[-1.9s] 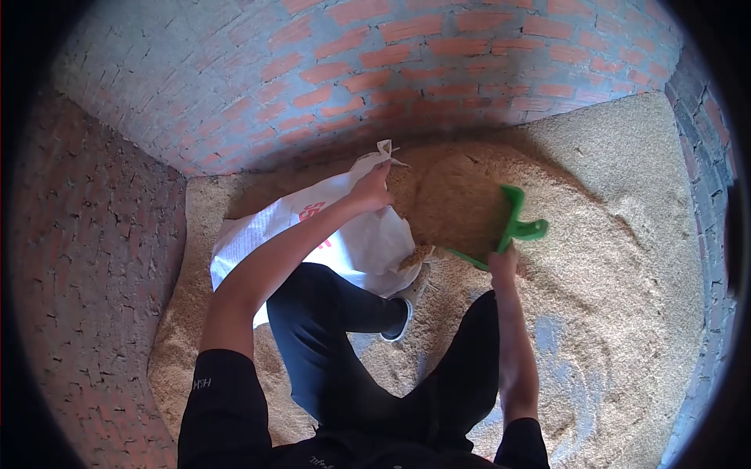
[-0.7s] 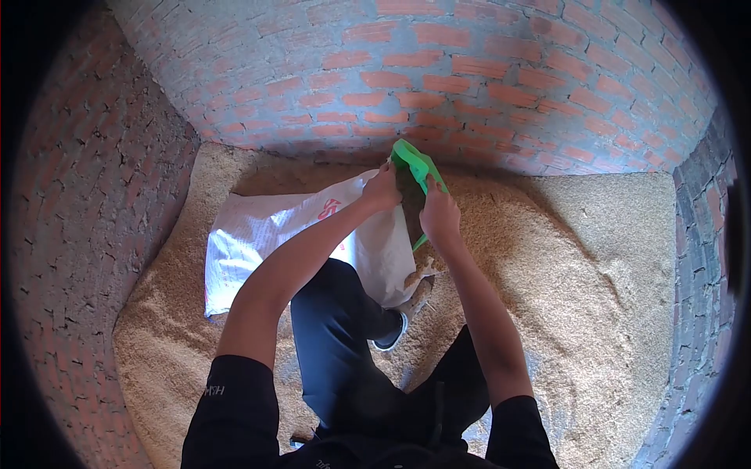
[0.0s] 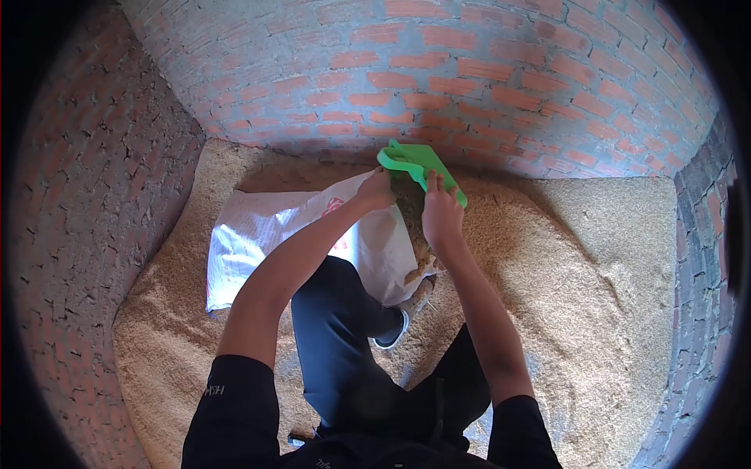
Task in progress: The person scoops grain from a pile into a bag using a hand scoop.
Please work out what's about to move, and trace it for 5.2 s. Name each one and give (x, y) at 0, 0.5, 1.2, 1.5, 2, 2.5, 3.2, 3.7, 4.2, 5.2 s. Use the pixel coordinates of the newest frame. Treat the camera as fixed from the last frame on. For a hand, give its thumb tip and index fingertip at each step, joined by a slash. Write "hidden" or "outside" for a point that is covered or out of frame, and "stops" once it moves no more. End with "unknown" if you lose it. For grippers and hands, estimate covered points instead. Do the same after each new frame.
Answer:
green plastic dustpan scoop: (419, 168) (533, 234) (552, 409) (540, 413) (542, 412) (543, 413) outside (587, 363) (559, 319) (560, 323)
white woven sack with red print: (312, 242) (337, 237) (366, 263) (361, 256) (364, 256) (366, 257) (382, 261) (375, 253) (361, 249) (354, 234)
left hand: (398, 192)/(390, 169) (405, 198)/(407, 169) (421, 209)/(433, 194) (412, 200)/(423, 188) (418, 207)/(427, 193) (420, 211)/(426, 194) (420, 209)/(433, 198) (415, 206)/(427, 196) (420, 207)/(427, 194) (454, 221)/(450, 215)
right hand: (437, 200)/(437, 171) (545, 275)/(553, 264) (532, 431)/(531, 432) (521, 432)/(520, 436) (524, 430)/(520, 430) (521, 431)/(516, 429) outside (568, 364)/(573, 376) (536, 328)/(543, 329) (542, 330)/(539, 329)

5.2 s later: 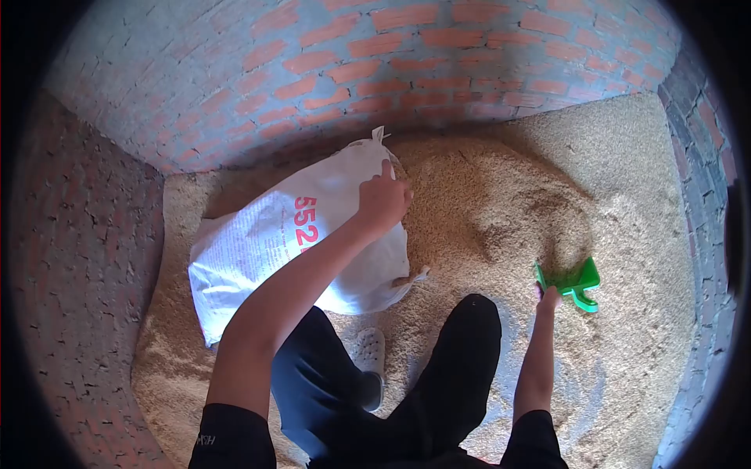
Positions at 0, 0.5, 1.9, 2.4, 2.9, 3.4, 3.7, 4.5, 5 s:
green plastic dustpan scoop: (569, 276) (564, 273) (391, 134) (586, 305) (593, 259) (514, 228) (493, 219) (361, 179) (355, 136)
white woven sack with red print: (299, 240) (288, 235) (282, 247) (301, 247) (309, 244) (288, 246) (287, 249) (280, 253) (277, 255)
left hand: (409, 195)/(404, 189) (390, 205)/(388, 199) (370, 179)/(374, 155) (362, 185)/(359, 150) (378, 189)/(373, 156) (375, 187)/(377, 162) (381, 187)/(380, 160) (357, 182)/(356, 182) (346, 185)/(350, 165)
right hand: (550, 287)/(547, 286) (543, 289)/(546, 283) (421, 187)/(419, 145) (568, 333)/(566, 339) (571, 280)/(576, 286) (510, 251)/(509, 245) (488, 246)/(486, 239) (385, 203)/(381, 180) (389, 170)/(386, 142)

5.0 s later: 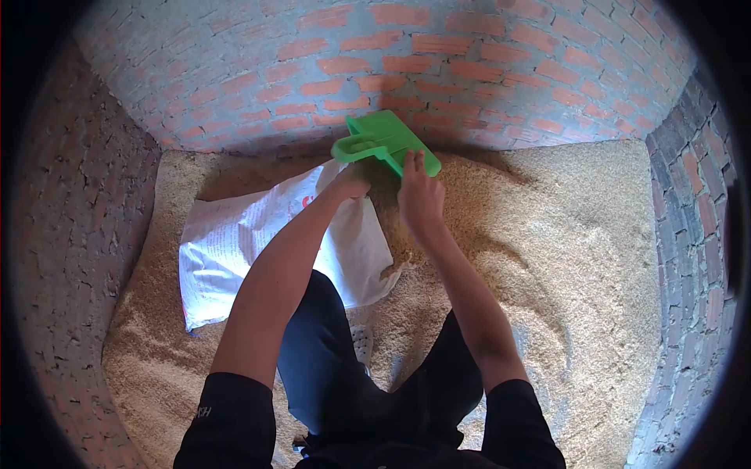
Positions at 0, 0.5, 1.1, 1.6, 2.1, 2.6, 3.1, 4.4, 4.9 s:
green plastic dustpan scoop: (390, 144) (554, 306) (492, 302) (491, 250) (442, 177) (573, 377) (585, 371) (491, 246) (474, 227)
white woven sack with red print: (285, 244) (303, 238) (310, 238) (304, 235) (299, 246) (314, 246) (339, 251) (303, 237) (295, 237)
left hand: (363, 186)/(367, 169) (372, 190)/(370, 170) (382, 200)/(383, 174) (383, 197)/(386, 173) (384, 189)/(387, 164) (371, 189)/(376, 162) (374, 196)/(382, 170) (394, 190)/(396, 171) (391, 203)/(392, 175)
right hand: (415, 179)/(416, 155) (555, 334)/(551, 336) (483, 325)/(485, 323) (494, 277)/(491, 272) (464, 228)/(475, 199) (560, 393)/(556, 393) (567, 364)/(566, 377) (477, 270)/(478, 261) (464, 264)/(475, 245)

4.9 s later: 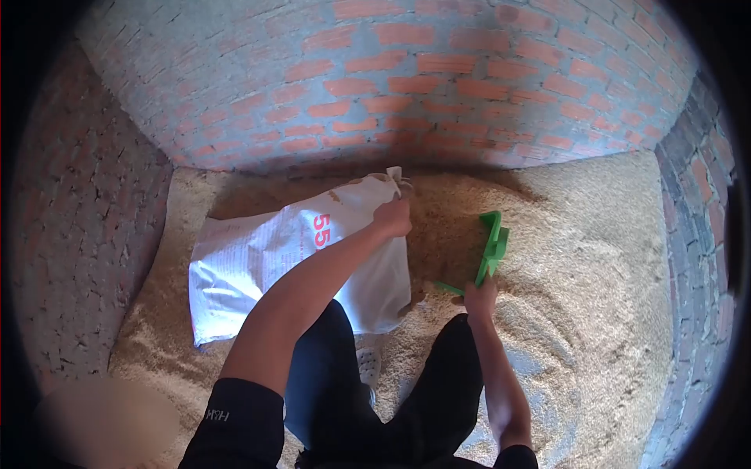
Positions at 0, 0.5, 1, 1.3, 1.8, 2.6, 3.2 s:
green plastic dustpan scoop: (481, 252) (439, 208) (406, 207) (382, 197) (372, 180) (495, 215) (504, 266)
white woven sack with red print: (303, 260) (284, 267) (270, 275) (259, 279) (264, 278) (278, 269) (279, 256)
left hand: (399, 227)/(400, 199) (383, 221)/(382, 211) (351, 204)/(353, 201) (319, 203)/(321, 201) (322, 215)/(322, 213) (344, 211)/(346, 211) (351, 188)/(354, 185)
right hand: (472, 289)/(483, 269) (446, 240)/(457, 218) (425, 207)/(430, 206) (402, 181)/(409, 177) (401, 171)/(405, 167) (520, 230)/(518, 230) (403, 280)/(396, 298)

